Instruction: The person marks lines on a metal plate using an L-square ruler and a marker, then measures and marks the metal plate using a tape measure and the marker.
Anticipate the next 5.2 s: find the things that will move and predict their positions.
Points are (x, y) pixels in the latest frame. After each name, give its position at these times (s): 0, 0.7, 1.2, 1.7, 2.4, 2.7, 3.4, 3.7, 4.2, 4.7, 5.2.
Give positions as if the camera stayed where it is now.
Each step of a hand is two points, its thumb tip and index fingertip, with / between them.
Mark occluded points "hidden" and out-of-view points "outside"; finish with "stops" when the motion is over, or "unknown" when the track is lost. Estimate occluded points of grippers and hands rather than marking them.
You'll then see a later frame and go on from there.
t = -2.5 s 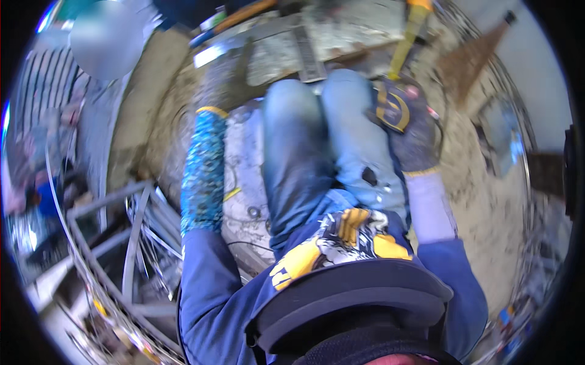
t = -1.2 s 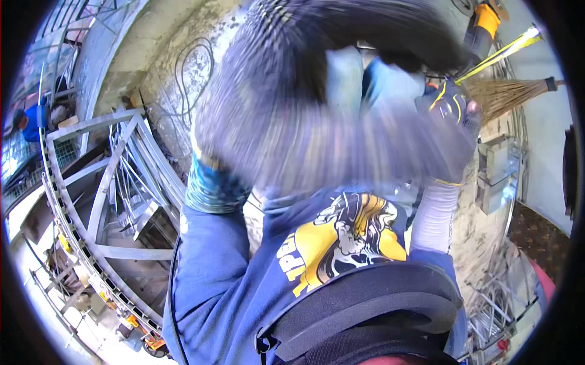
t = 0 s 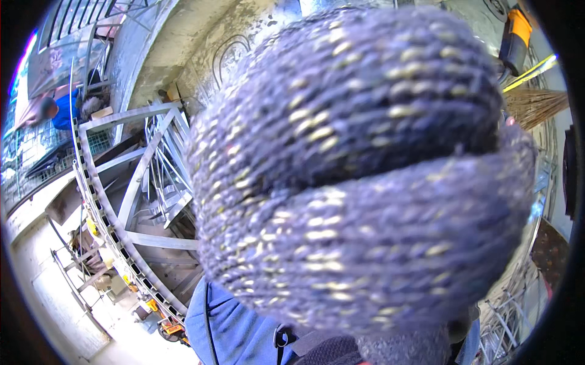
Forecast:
small square metal plate: hidden hidden (356, 17) (350, 16) (333, 32) (341, 24) (344, 18) (361, 18) (419, 90) (439, 90) (436, 89)
left hand: (381, 47)/outside (343, 40)/outside (347, 42)/outside (355, 41)/outside (361, 67)/outside (375, 59)/outside (363, 40)/outside (375, 49)/outside (409, 116)/(457, 94) (424, 99)/(474, 74) (412, 100)/(460, 74)

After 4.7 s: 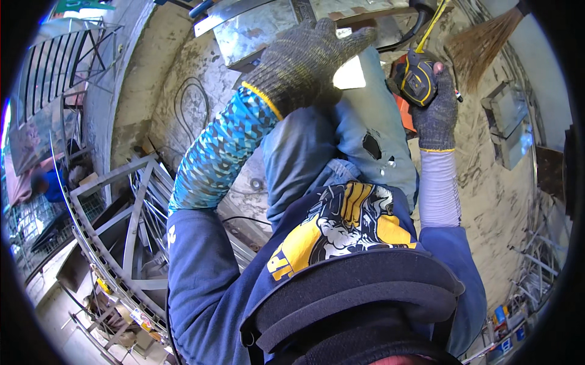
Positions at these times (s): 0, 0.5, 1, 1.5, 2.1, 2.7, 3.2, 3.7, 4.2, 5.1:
black and yellow tape measure: (416, 79) (420, 79) (424, 80) (424, 81) (414, 86) (398, 88) (402, 88) stops
small square metal plate: (346, 64) (348, 65) (348, 76) (324, 72) stops
white marker with red label: (458, 94) (461, 94) (463, 90) (449, 88) (437, 97) (416, 94) (420, 95) (426, 94) (425, 95) (420, 91)
left hand: (337, 79)/(372, 31) (329, 85)/(366, 39) (330, 93)/(372, 45) (262, 68)/(263, 49) (290, 93)/(291, 72) (296, 91)/(299, 86) (300, 91)/(303, 81) (311, 92)/(313, 84) (312, 92)/(313, 84) (309, 92)/(311, 88)
right hand: (440, 63)/(420, 53) (442, 64)/(422, 57) (443, 64)/(427, 53) (422, 83)/(425, 68) (411, 100)/(415, 71) (392, 106)/(393, 72) (394, 103)/(397, 71) (399, 102)/(403, 72) (398, 104)/(404, 72) (397, 102)/(397, 73)

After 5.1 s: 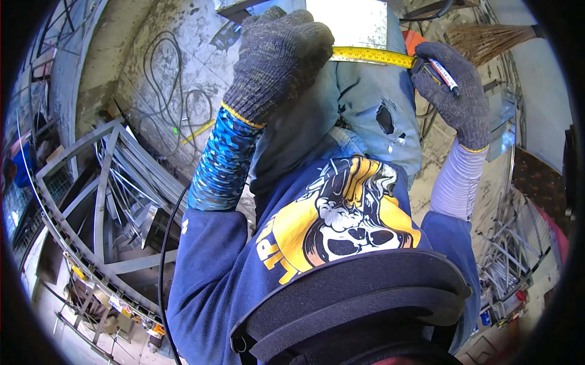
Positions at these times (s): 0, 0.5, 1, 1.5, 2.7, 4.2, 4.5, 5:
black and yellow tape measure: (426, 69) (428, 69) (424, 65) (421, 62) (440, 70) (429, 65) stops
white marker with red label: (443, 76) (446, 77) (446, 67) (447, 70) (407, 93) (390, 97) (388, 97) (385, 96)
right hand: (417, 79)/(422, 51) (419, 81)/(421, 50) (420, 74)/(417, 47) (423, 61)/(424, 41) (381, 76)/(389, 60) (352, 81)/(363, 70) (348, 85)/(354, 67) (348, 79)/(361, 74)

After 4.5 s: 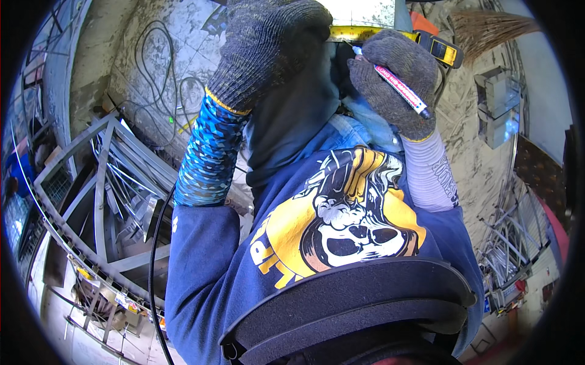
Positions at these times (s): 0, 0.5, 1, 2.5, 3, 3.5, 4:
white marker with red label: (394, 83) (391, 82) (391, 83) (416, 84) (409, 84) stops
right hand: (349, 69)/(356, 50) (349, 63)/(364, 58) (351, 64)/(363, 57) (375, 64)/(386, 55) (364, 67)/(381, 56) (360, 66)/(376, 52) (361, 70)/(373, 56)

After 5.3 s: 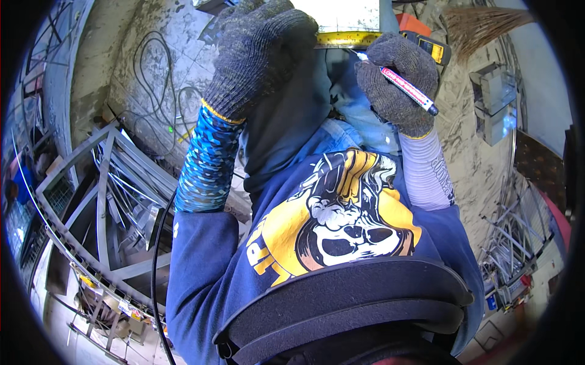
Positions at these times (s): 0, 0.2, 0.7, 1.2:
white marker with red label: (400, 85) (404, 82) (443, 65) (442, 55)
right hand: (356, 69)/(372, 57) (360, 68)/(376, 58) (408, 56)/(431, 26) (405, 42)/(422, 22)

